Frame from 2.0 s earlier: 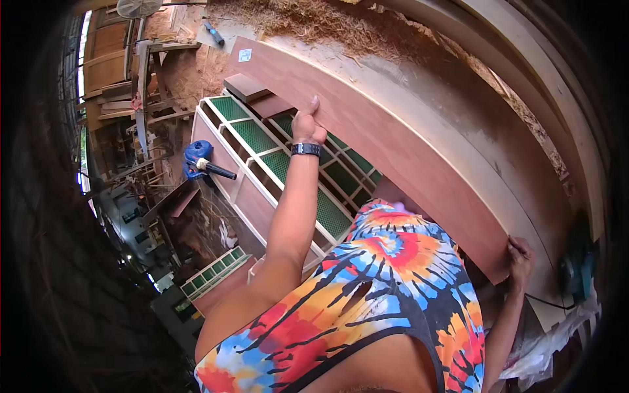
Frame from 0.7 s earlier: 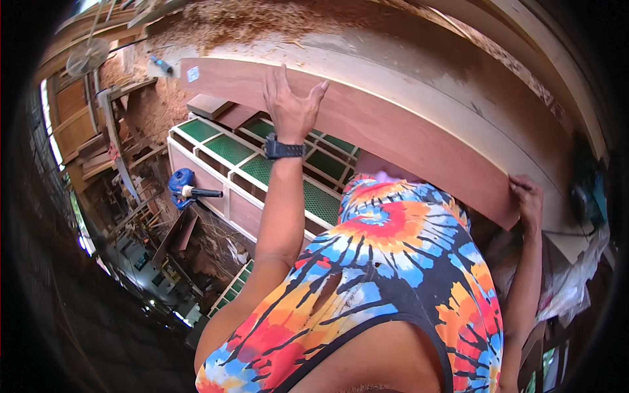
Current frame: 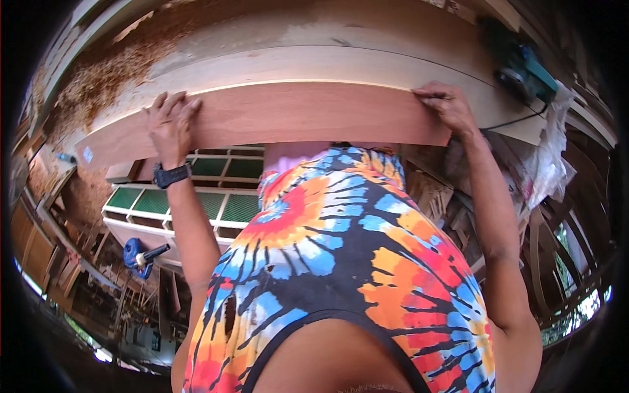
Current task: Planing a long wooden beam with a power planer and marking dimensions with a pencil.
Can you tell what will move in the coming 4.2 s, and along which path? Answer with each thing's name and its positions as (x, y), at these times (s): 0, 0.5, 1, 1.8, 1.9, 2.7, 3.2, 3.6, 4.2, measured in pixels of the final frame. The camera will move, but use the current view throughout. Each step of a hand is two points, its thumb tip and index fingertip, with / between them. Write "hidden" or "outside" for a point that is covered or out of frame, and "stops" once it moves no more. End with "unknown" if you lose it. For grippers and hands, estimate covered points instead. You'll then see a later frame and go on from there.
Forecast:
reddish-brown plywood strip: (270, 113) (288, 110) (262, 111) (207, 105) (197, 97) (262, 75) (284, 113) (300, 112) (320, 103)
long pale wooden beam: hidden hidden hidden (86, 287) (86, 287) (277, 188) (383, 324) (391, 322) (383, 298)
left hand: (195, 105)/(190, 98) (193, 102)/(193, 97) (200, 102)/(191, 96) (154, 123)/(154, 108) (143, 116)/(141, 104) (325, 71)/(293, 91) (318, 154)/(298, 159) (323, 147)/(299, 150) (317, 139)/(281, 143)
right hand: (426, 101)/(416, 92) (422, 99)/(415, 91) (423, 98)/(415, 91) (428, 97)/(410, 102) (419, 109)/(392, 101) (392, 65)/(333, 25) (375, 103)/(327, 64) (390, 102)/(340, 61) (409, 94)/(357, 52)

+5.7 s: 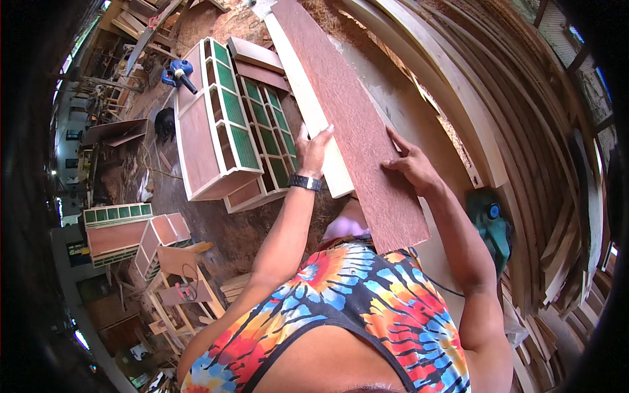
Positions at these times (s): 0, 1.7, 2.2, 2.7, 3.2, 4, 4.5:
reddish-brown plywood strip: (351, 113) (349, 107) (364, 91) (342, 65) (287, 83) (252, 99) (234, 86)
long pale wooden beam: (311, 108) (295, 103) (270, 111) (212, 134) (195, 127) (245, 117) (251, 97)
left hand: (331, 127)/(322, 117) (335, 132)/(320, 122) (358, 129)/(360, 120) (352, 106)/(369, 102) (335, 113)/(357, 103) (344, 103)/(362, 93) (319, 77)/(340, 62)
right hand: (385, 165)/(387, 130) (383, 161)/(380, 126) (414, 142)/(403, 103) (436, 120)/(415, 58) (385, 136)/(376, 73) (366, 145)/(354, 66) (328, 94)/(320, 10)

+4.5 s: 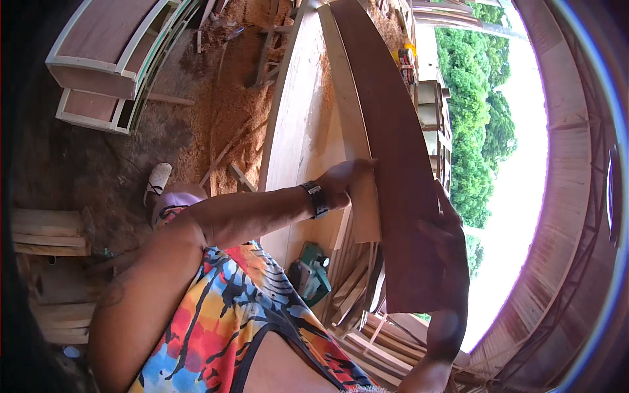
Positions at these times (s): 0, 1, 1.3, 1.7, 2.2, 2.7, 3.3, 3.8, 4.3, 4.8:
reddish-brown plywood strip: (398, 147) (411, 160) (408, 164) (407, 178) (386, 169) (385, 162) (365, 158) (353, 185) stops
long pale wooden beam: (352, 123) (361, 133) (360, 138) (358, 150) (312, 133) (283, 121) (278, 109) (280, 103) (282, 104) (271, 107)
left hand: (372, 161)/(381, 164) (383, 166)/(390, 166) (378, 183)/(384, 167) (374, 165)/(384, 166) (322, 191)/(313, 175) (280, 180)/(269, 158) (274, 149)/(265, 133) (277, 137)/(260, 129) (278, 136)/(256, 125) (283, 119)/(251, 101)
right hand: (420, 226)/(434, 182) (440, 252)/(454, 202) (439, 252)/(452, 204) (432, 255)/(445, 210) (410, 249)/(418, 218) (390, 214)/(396, 194) (373, 201)/(378, 190) (403, 290)/(406, 282) (404, 296)/(412, 290) (316, 291)/(323, 287)

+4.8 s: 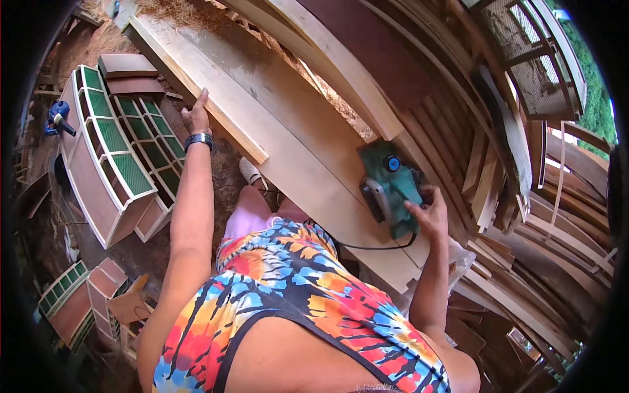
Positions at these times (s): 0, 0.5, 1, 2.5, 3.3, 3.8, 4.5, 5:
long pale wooden beam: (197, 93) (242, 98) stops
green electric power planer: (391, 189) (379, 197) (284, 179) (245, 147) (220, 121) (188, 93) (156, 59) (137, 39)
left hand: (206, 90)/(189, 106) (174, 97)/(179, 105) (272, 210)/(266, 210) (304, 195)/(308, 190) (263, 203)/(268, 194) (242, 185)/(249, 174) (225, 158)/(231, 142) (209, 118)/(223, 122)
right hand: (410, 204)/(423, 190) (385, 222)/(387, 204) (287, 217)/(299, 202) (250, 179)/(257, 165) (222, 149)/(229, 138) (184, 114)/(193, 103) (150, 70)/(160, 63) (129, 44)/(140, 38)

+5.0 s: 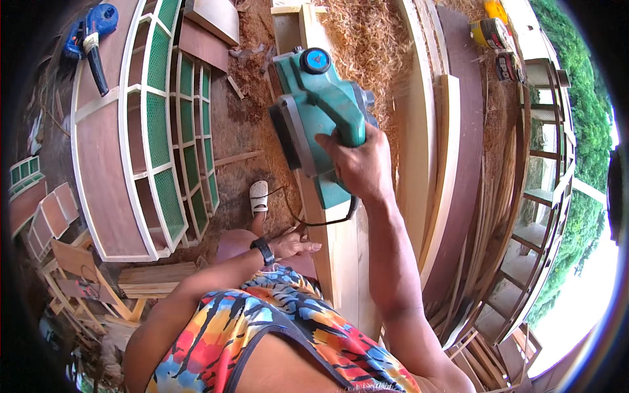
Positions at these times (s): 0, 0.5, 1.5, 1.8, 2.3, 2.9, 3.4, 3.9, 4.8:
long pale wooden beam: (316, 201) (310, 169) (314, 166) (314, 166) (307, 226) (304, 231) (308, 233) (295, 184) (295, 184)
green electric power planer: (320, 118) (309, 50) (354, 267) (359, 324) (343, 325) (334, 320) (334, 316) (335, 310) (332, 299)
left hand: (315, 248)/(316, 242) (331, 227)/(323, 212) (295, 216)/(274, 200) (330, 237)/(295, 198) (298, 167)/(263, 146) (297, 168)/(265, 150) (304, 174)/(283, 157) (305, 188)/(275, 160) (314, 267)/(310, 261)
right hand: (319, 140)/(334, 140) (312, 26)/(322, 41) (355, 290)/(362, 278) (357, 342)/(364, 335) (338, 345)/(345, 337) (330, 341)/(337, 334) (332, 338)/(337, 330) (333, 331)/(339, 324) (328, 320)/(332, 309)

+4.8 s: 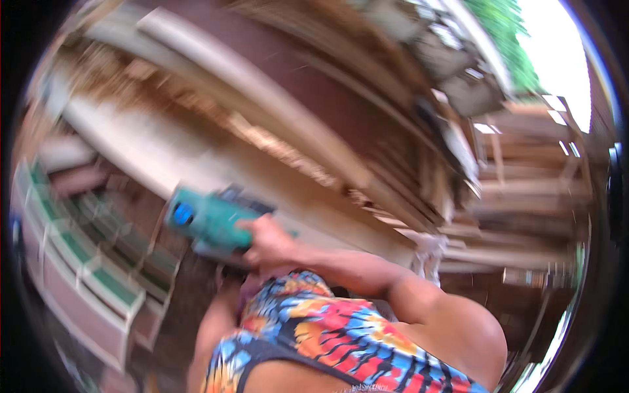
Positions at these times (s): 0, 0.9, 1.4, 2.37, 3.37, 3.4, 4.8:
long pale wooden beam: (123, 162) (123, 162) (123, 162) (123, 162) (119, 156) (119, 155) (148, 187)
green electric power planer: (221, 224) (183, 209) (154, 192) (97, 152) (62, 114) (61, 113) (317, 212)
left hand: (240, 228)/(241, 228) (274, 255)/(274, 256) (247, 254)/(244, 250) (176, 215)/(166, 203) (148, 176)/(150, 175) (148, 176)/(151, 176) (186, 259)/(182, 260)
right hand: (246, 252)/(239, 236) (200, 227)/(207, 215) (167, 209)/(173, 195) (98, 161)/(105, 150) (56, 112)/(64, 103) (55, 111)/(64, 101) (324, 234)/(326, 217)

